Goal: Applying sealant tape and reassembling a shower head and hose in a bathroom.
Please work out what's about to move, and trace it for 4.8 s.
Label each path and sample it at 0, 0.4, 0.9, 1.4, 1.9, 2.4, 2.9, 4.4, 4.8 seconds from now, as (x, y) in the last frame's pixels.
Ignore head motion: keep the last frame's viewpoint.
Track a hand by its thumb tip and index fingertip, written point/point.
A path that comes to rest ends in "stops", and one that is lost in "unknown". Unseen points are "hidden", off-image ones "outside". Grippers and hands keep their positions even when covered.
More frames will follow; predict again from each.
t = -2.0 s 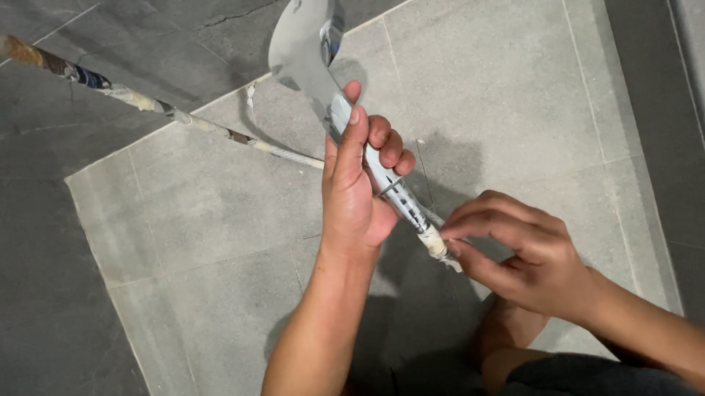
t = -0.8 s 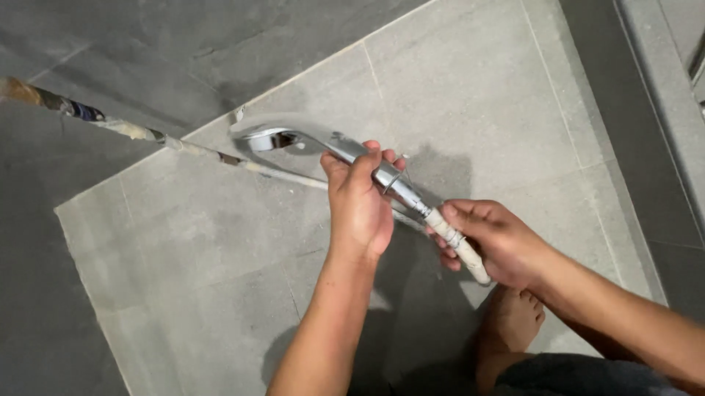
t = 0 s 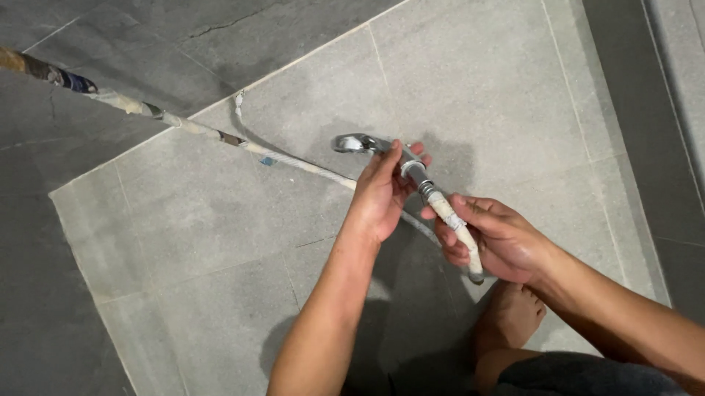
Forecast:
chrome shower head: (380, 148) (381, 162) (384, 160) (383, 152) (385, 153) (389, 146) (390, 150) (391, 164) (387, 164)
tape-wrapped shower hose: (245, 145) (245, 150) (246, 156) (245, 156) (248, 155) (249, 152) (249, 148) (272, 168) (262, 172)
left hand: (393, 144)/(406, 146) (421, 200)/(421, 199) (433, 212)/(432, 199) (427, 201)/(420, 202) (436, 201)/(424, 191) (429, 200)/(425, 186) (417, 191)/(429, 196) (439, 222)/(432, 216) (462, 213)/(450, 211)
right hand: (463, 193)/(427, 218) (445, 226)/(434, 214) (451, 227)/(439, 204) (450, 234)/(435, 211) (456, 222)/(439, 205) (457, 216)/(441, 197) (453, 207)/(426, 222) (446, 223)/(436, 226) (463, 209)/(449, 218)

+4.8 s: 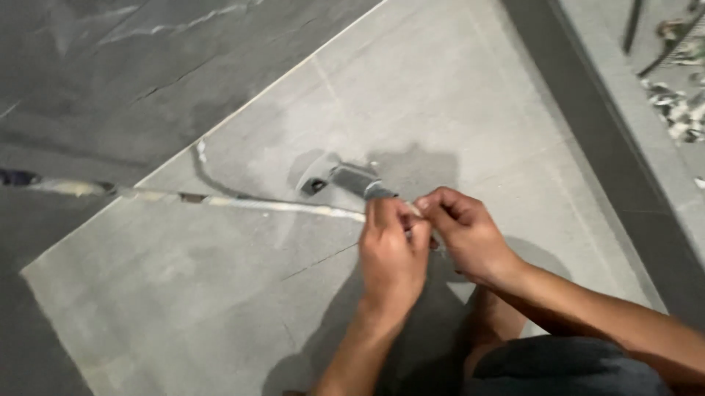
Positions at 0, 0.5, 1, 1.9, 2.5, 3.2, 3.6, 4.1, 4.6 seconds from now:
chrome shower head: (344, 177) (341, 173) (333, 184) (333, 155) (351, 166) (339, 164) (337, 158) (347, 141) (341, 136)
tape-wrapped shower hose: (220, 201) (214, 194) (212, 193) (218, 200) (210, 211) (211, 206) (219, 198) (220, 182) (212, 192)
left hand: (417, 213)/(406, 213) (379, 210)/(397, 216) (385, 198)/(399, 197) (387, 200)/(400, 189) (395, 196)/(408, 195) (397, 197)/(405, 188) (384, 200)/(417, 208) (394, 199)/(415, 217) (368, 193)/(394, 205)
right hand: (421, 209)/(410, 220) (424, 208)/(415, 208) (418, 209)/(421, 208) (517, 149)/(514, 145) (630, 131)/(619, 122) (417, 229)/(416, 219) (402, 220)/(408, 212) (408, 185)/(409, 182) (389, 214)/(386, 195)

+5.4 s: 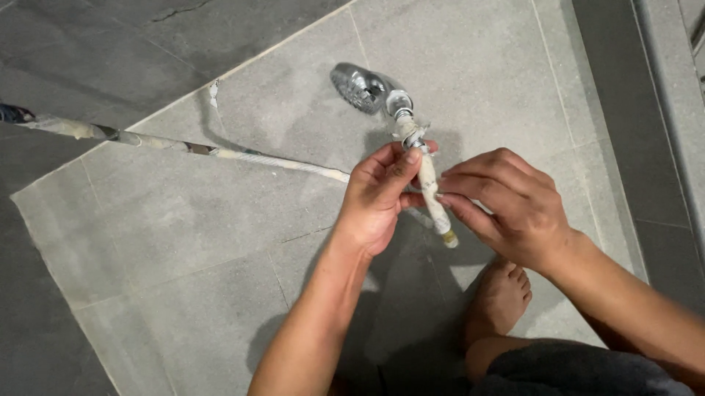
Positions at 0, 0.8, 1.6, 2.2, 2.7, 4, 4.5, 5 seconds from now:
chrome shower head: (377, 90) (367, 78) (406, 103) (364, 103) (368, 113) (289, 196) stops
tape-wrapped shower hose: (229, 154) (236, 142) (246, 166) (271, 181) (221, 164) (282, 193) (248, 164) (246, 151)
left hand: (417, 154)/(432, 152) (372, 120)/(395, 111) (419, 189)/(423, 198) (175, 136)/(134, 129) (79, 111)/(77, 115) (216, 116)/(211, 112) (177, 101)/(185, 98) (177, 109)/(184, 78)
right hand: (440, 200)/(447, 184) (438, 243)/(426, 232) (445, 150)/(426, 167) (412, 163)/(392, 171) (404, 182)/(400, 191) (207, 114)/(182, 86) (211, 110)/(199, 99) (210, 69)/(207, 70)

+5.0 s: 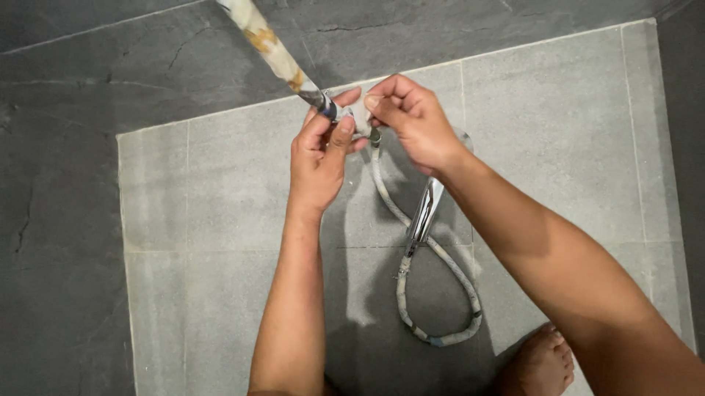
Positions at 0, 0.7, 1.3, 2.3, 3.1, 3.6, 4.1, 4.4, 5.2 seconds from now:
tape-wrapped shower hose: (376, 165) (371, 180) (363, 104) (360, 85) (413, 175) (370, 118) (364, 119) (412, 177) (375, 159)
peeled strip of white tape: hidden hidden (347, 125) (395, 165) (386, 146) (414, 154) (391, 141) (402, 151) hidden
left hand: (347, 119)/(356, 102) (357, 134)/(360, 128) (336, 125)/(332, 119) (376, 92)/(366, 85) (391, 150)/(392, 135) (408, 139)/(407, 134) (381, 130)/(371, 124) (404, 161)/(408, 150) (337, 115)/(348, 126)
right hand: (370, 103)/(367, 103) (389, 126)/(360, 127) (367, 124)/(360, 113) (377, 155)/(369, 136) (397, 111)/(380, 133) (391, 146)/(388, 122) (390, 137)/(381, 143) (395, 138)/(385, 149) (616, 94)/(607, 104)

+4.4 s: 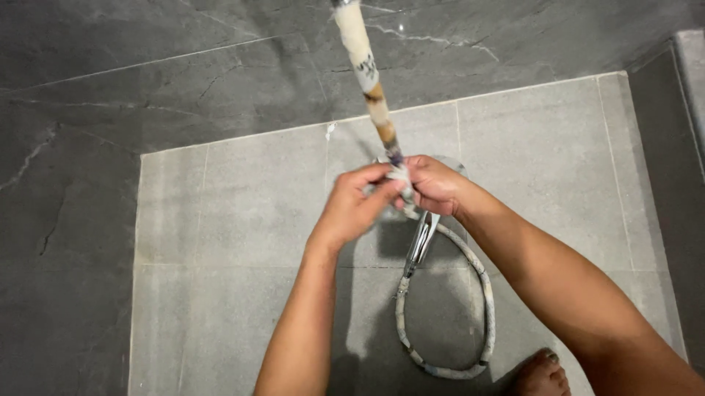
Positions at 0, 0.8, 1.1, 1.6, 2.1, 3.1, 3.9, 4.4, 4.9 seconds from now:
tape-wrapped shower hose: (408, 204) (372, 186) (365, 193) (379, 163) (400, 170) (410, 172) (415, 204) (364, 209) (364, 209)
blue tape scrap: (338, 191) (338, 191) (338, 191) (338, 191) (338, 191) (338, 191) (338, 191) (331, 208) hidden
white tape scrap: (329, 131) (329, 131) (329, 131) (329, 131) (329, 131) (329, 131) (329, 131) (329, 131) (360, 168)
left hand: (400, 186)/(403, 177) (341, 144)/(350, 154) (339, 136)/(351, 156) (353, 136)/(348, 154) (275, 112)/(280, 113) (397, 150)/(391, 177) (423, 192)/(414, 184) (340, 211)/(333, 195) (316, 192)/(318, 194)
right hand: (392, 167)/(382, 176) (587, 132)/(581, 141) (580, 139)/(580, 131) (383, 184)/(399, 198) (408, 202)/(409, 215) (418, 187)/(423, 216) (456, 152)/(419, 150) (556, 266)/(554, 268) outside

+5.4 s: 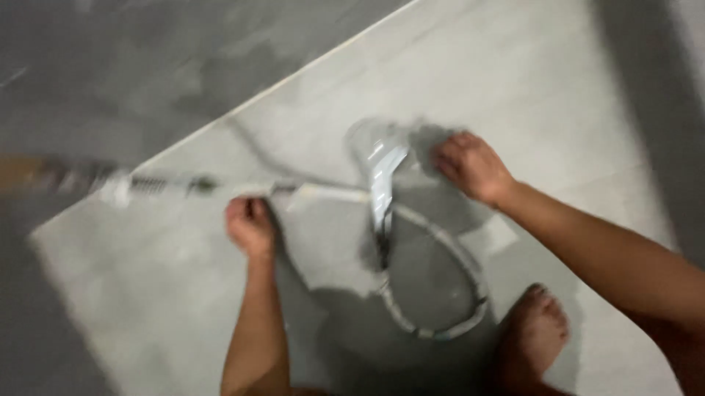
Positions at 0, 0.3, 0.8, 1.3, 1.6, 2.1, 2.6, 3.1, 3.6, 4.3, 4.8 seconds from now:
tape-wrapped shower hose: (259, 189) (259, 189) (259, 189) (259, 189) (259, 189) (255, 165) (258, 160) (247, 175) (258, 158) (251, 180) (288, 188)
left hand: (257, 197)/(256, 194) (292, 210)/(288, 198) (400, 210)/(403, 204) (520, 192)/(519, 142) (283, 33)/outside (112, 117)/(83, 86) (52, 182)/outside (28, 172)/outside (76, 171)/outside (60, 199)/outside (100, 204)/outside
right hand: (444, 164)/(442, 155) (421, 148)/(421, 141) (410, 179)/(405, 181) (683, 107)/(662, 90) outside (129, 105)/(107, 18) outside outside outside unknown

